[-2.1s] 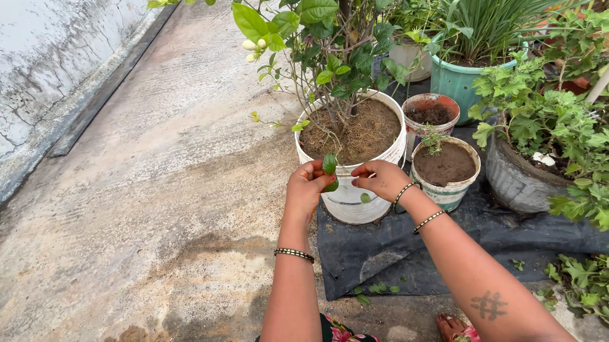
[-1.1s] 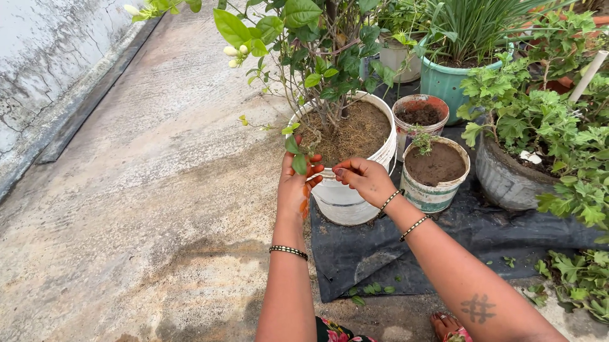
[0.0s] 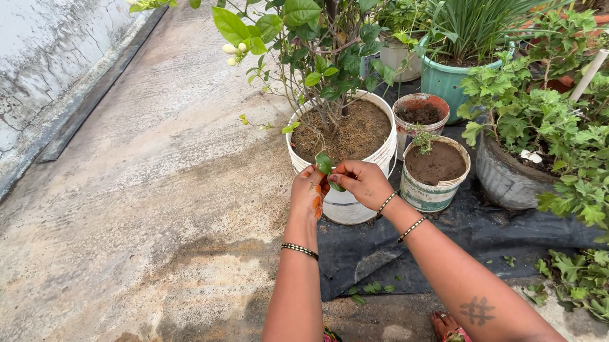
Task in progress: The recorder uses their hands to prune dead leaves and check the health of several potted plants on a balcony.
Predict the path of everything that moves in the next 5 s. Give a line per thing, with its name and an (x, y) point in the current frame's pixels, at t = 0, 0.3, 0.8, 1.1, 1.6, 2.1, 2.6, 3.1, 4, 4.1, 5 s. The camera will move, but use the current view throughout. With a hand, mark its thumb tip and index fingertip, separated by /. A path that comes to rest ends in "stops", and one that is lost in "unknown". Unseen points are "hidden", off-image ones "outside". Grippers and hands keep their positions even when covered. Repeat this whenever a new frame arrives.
green oval leaf: (324, 163) (330, 168) (334, 161) (342, 158) (345, 165) (350, 164) (362, 151) (363, 148) hidden hidden hidden
green oval leaf: (336, 185) (345, 188) (392, 268) (428, 328) (428, 328) (428, 328) hidden hidden hidden hidden hidden
left hand: (324, 168)/(326, 168) (323, 170)/(327, 167) (326, 162)/(328, 168) (330, 160)/(330, 169) (330, 162)/(331, 171) (333, 158)/(335, 168) (343, 146)/(345, 152) (339, 142)/(342, 152) (354, 134)/(358, 130) (367, 121)/(366, 115) (370, 103)/(366, 119)
right hand: (334, 179)/(336, 179) (340, 184)/(340, 185) (333, 183)/(339, 159) (340, 171)/(349, 168) (342, 170)/(341, 168) (345, 169)/(344, 167) (358, 156)/(356, 153) (360, 154)/(355, 149) (395, 134)/(394, 128) (398, 124)/(396, 119) (389, 122)/(383, 110)

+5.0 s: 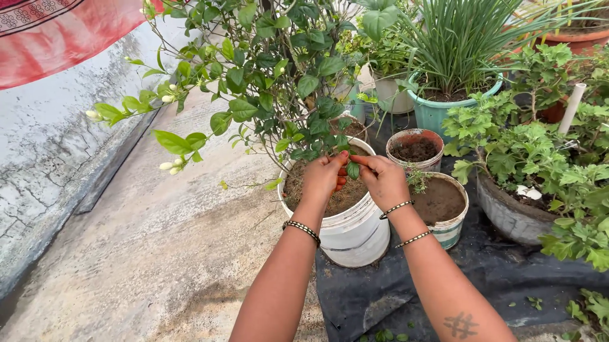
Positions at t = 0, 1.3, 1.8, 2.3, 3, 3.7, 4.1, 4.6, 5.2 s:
left hand: (345, 151)/(344, 165) (346, 174)/(346, 176) (342, 170)/(343, 171) (346, 167)/(333, 177) (341, 178)/(336, 185) (344, 183)/(337, 186) (341, 186)/(335, 189) (342, 181)/(335, 184) (331, 176)/(326, 177)
right hand: (363, 168)/(356, 157) (370, 171)/(371, 169) (344, 191)/(345, 190) (344, 181)/(351, 178) (353, 178)/(358, 174) (345, 158)/(349, 152) (372, 173)/(376, 168) (338, 146)/(347, 143) (341, 181)/(343, 176)

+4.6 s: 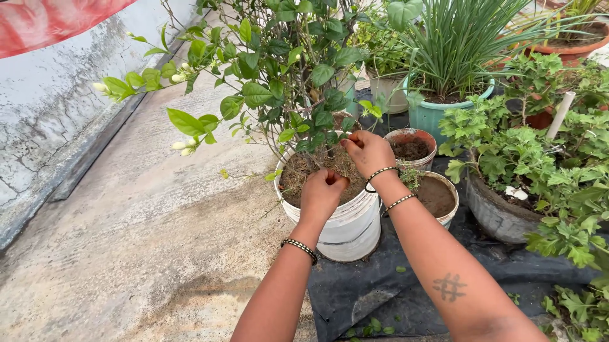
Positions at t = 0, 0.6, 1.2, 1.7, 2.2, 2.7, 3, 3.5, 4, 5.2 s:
left hand: (344, 179)/(336, 181) (333, 173)/(328, 174) (328, 179)/(324, 181) (325, 183)/(322, 185) (328, 185)/(323, 186) (345, 183)/(336, 170) (340, 175)/(338, 170) (339, 175)/(337, 173) (329, 172)/(329, 175) (345, 178)/(345, 182)
right hand: (342, 143)/(350, 141) (343, 179)/(345, 174) (352, 169)/(358, 157) (335, 182)/(339, 170) (358, 167)/(361, 170) (354, 170)/(354, 175) (351, 170)/(353, 174) (349, 173)/(346, 178) (352, 173)/(348, 175) (352, 173)/(352, 176)

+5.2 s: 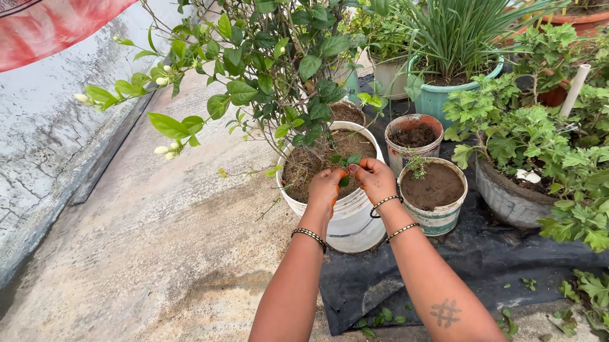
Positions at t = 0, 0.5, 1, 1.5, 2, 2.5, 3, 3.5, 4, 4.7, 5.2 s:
small dark green leaf: (354, 160) (378, 169) hidden hidden hidden hidden hidden hidden hidden hidden hidden
left hand: (344, 171)/(345, 175) (335, 172)/(337, 176) (335, 170)/(336, 173) (334, 169)/(332, 177) (337, 173)/(332, 180) (336, 173)/(331, 182) (337, 174)/(331, 179) (338, 176)/(331, 180) (339, 175)/(332, 181) (336, 175)/(330, 179) (323, 171)/(326, 176)
right hand: (352, 166)/(351, 169) (377, 172)/(377, 174) (343, 178)/(344, 178) (342, 179)/(344, 175) (349, 174)/(351, 171) (362, 178)/(369, 177) (340, 165)/(337, 159) (337, 158)/(336, 150) (340, 168)/(336, 157) (351, 182)/(353, 175) (308, 151)/(304, 134)

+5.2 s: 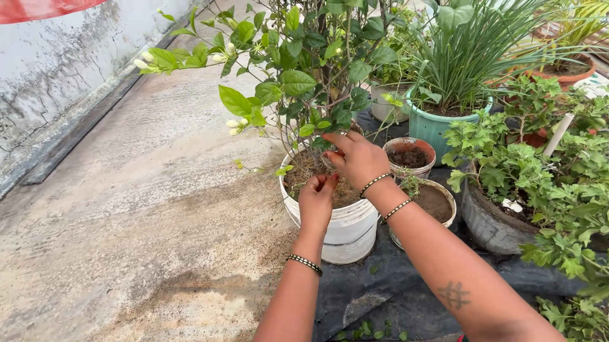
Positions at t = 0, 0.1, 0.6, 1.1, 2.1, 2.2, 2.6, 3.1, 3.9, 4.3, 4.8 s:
right hand: (328, 155)/(326, 138) (325, 155)/(323, 145) (333, 180)/(334, 172) (339, 176)/(344, 164) (354, 192)/(357, 187) (350, 184)/(352, 176) (329, 170)/(332, 165) (352, 179)/(356, 171) (345, 160)/(348, 156) (346, 189)/(349, 181) (335, 162)/(333, 156)

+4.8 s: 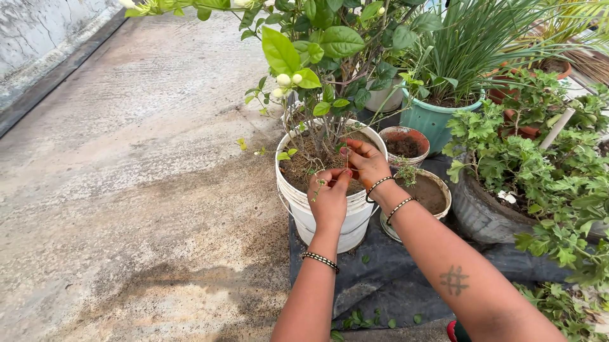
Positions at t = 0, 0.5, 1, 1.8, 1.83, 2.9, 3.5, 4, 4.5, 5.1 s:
left hand: (347, 173)/(344, 174) (347, 172)/(344, 174) (347, 172)/(344, 173) (346, 171)/(344, 171) (346, 171)/(344, 171) (356, 148)/(348, 150) (358, 168)/(350, 169) (357, 177)/(350, 178) (352, 182)/(344, 183) (359, 188)/(349, 190)
right hand: (345, 151)/(343, 144) (351, 155)/(349, 151) (362, 209)/(361, 207) (365, 97)/(364, 105) (365, 98)/(363, 105) (367, 148)/(366, 142) (367, 170)/(367, 154) (363, 167)/(361, 168) (370, 180)/(373, 185) (350, 172)/(346, 167)

